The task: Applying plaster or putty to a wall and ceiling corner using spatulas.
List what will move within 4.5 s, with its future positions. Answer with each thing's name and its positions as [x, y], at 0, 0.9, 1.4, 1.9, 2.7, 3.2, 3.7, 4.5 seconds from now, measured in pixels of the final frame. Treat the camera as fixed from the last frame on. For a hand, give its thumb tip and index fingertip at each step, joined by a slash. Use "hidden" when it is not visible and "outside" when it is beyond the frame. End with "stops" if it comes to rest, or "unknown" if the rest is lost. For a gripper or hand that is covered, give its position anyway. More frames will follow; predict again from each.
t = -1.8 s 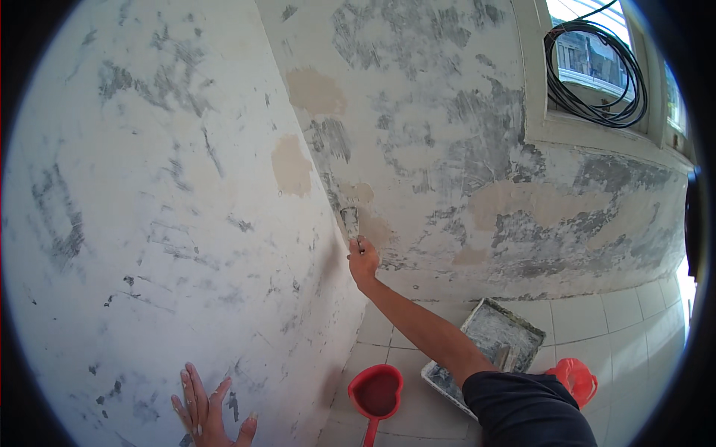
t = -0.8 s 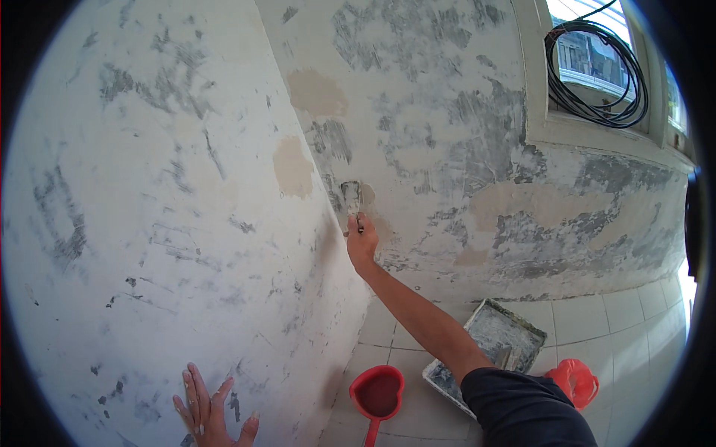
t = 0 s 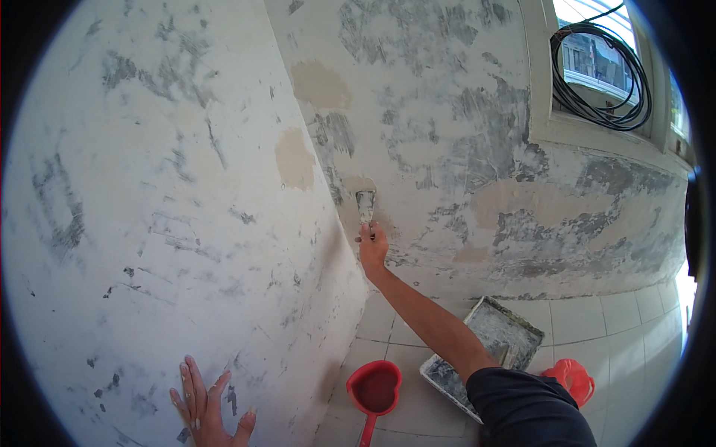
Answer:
metal putty knife with dark handle: [367, 213] [374, 226] [378, 238] [372, 242] [385, 288] [514, 392] [509, 410] [515, 369]
right hand: [365, 229]/[366, 227] [369, 237]/[369, 235] [374, 247]/[374, 246] [371, 252]/[374, 249] [399, 291]/[393, 304] [525, 394]/[522, 391] [524, 419]/[519, 410] [524, 369]/[520, 375]

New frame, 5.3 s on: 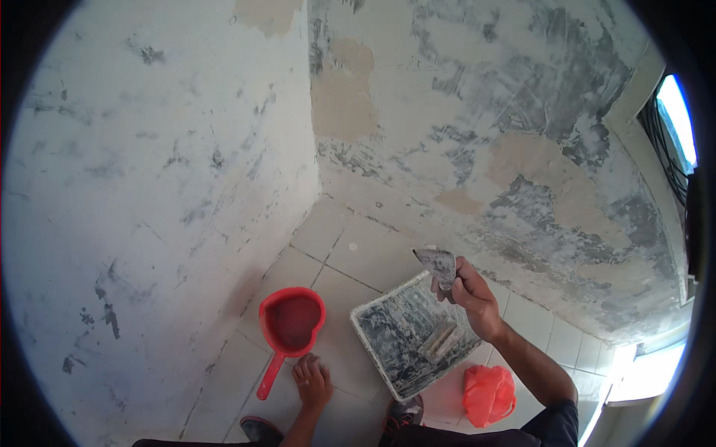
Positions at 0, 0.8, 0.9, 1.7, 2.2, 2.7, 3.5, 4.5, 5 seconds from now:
metal putty knife with dark handle: [443, 273] [338, 95] [342, 98] [346, 86] [350, 81] [357, 88] [360, 79] [351, 82] [364, 86]
right hand: [447, 286]/[437, 273] [326, 119]/[334, 114] [328, 123]/[336, 117] [331, 111]/[341, 103] [333, 103]/[343, 97] [338, 109]/[348, 103] [341, 97]/[351, 93] [336, 97]/[343, 96] [347, 106]/[354, 103]

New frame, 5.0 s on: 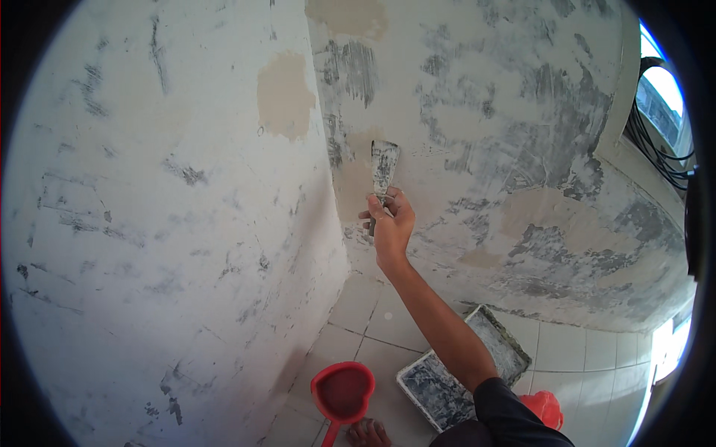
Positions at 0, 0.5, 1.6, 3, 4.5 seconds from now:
metal putty knife with dark handle: [383, 179] [385, 193] [367, 191] [370, 168] [410, 177]
right hand: [372, 200]/[376, 195] [372, 211]/[374, 208] [364, 209]/[367, 203] [360, 191]/[364, 186] [426, 192]/[427, 178]

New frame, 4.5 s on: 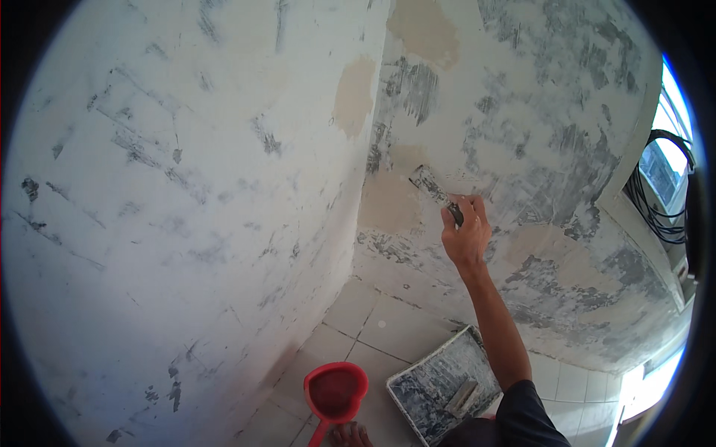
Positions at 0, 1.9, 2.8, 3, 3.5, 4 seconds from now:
metal putty knife with dark handle: [435, 193] [390, 225] [375, 218] [383, 192] [379, 223] [375, 209]
right hand: [447, 210]/[452, 197] [382, 234]/[391, 228] [371, 226]/[382, 221] [372, 212]/[383, 207] [369, 234]/[380, 229] [370, 228]/[381, 222]

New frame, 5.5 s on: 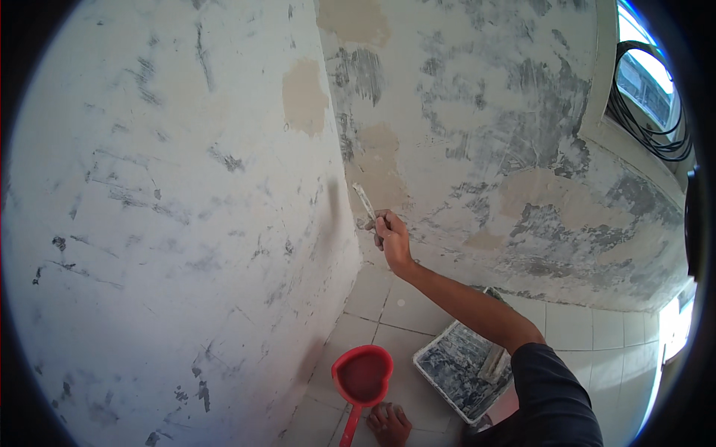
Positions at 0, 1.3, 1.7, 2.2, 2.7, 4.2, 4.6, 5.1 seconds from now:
metal putty knife with dark handle: [368, 207] [385, 203] [383, 178] [388, 173] [402, 175] [367, 160] [359, 158] [371, 136]
right hand: [378, 218]/[374, 217] [391, 214]/[389, 216] [395, 187]/[399, 185] [399, 178]/[405, 170] [408, 175]/[415, 169] [368, 148]/[370, 139] [365, 146]/[368, 136] [372, 130]/[375, 121]

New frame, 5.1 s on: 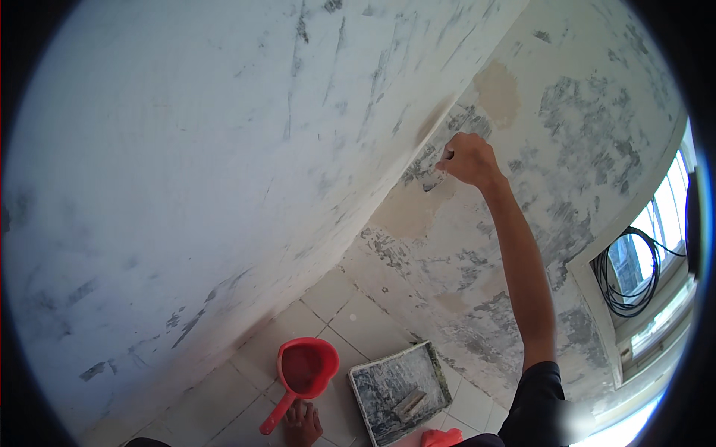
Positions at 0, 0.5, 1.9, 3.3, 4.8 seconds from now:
metal putty knife with dark handle: [436, 174] [430, 179] [423, 185] [434, 417] [425, 436]
left hand: [305, 411]/[303, 403] [300, 411]/[298, 404] [301, 410]/[299, 402] [327, 412]/[321, 404] [353, 413]/[351, 419]
right hand: [441, 171]/[446, 166] [441, 175]/[447, 170] [434, 178]/[440, 175] [442, 432]/[443, 421] [438, 439]/[436, 435]

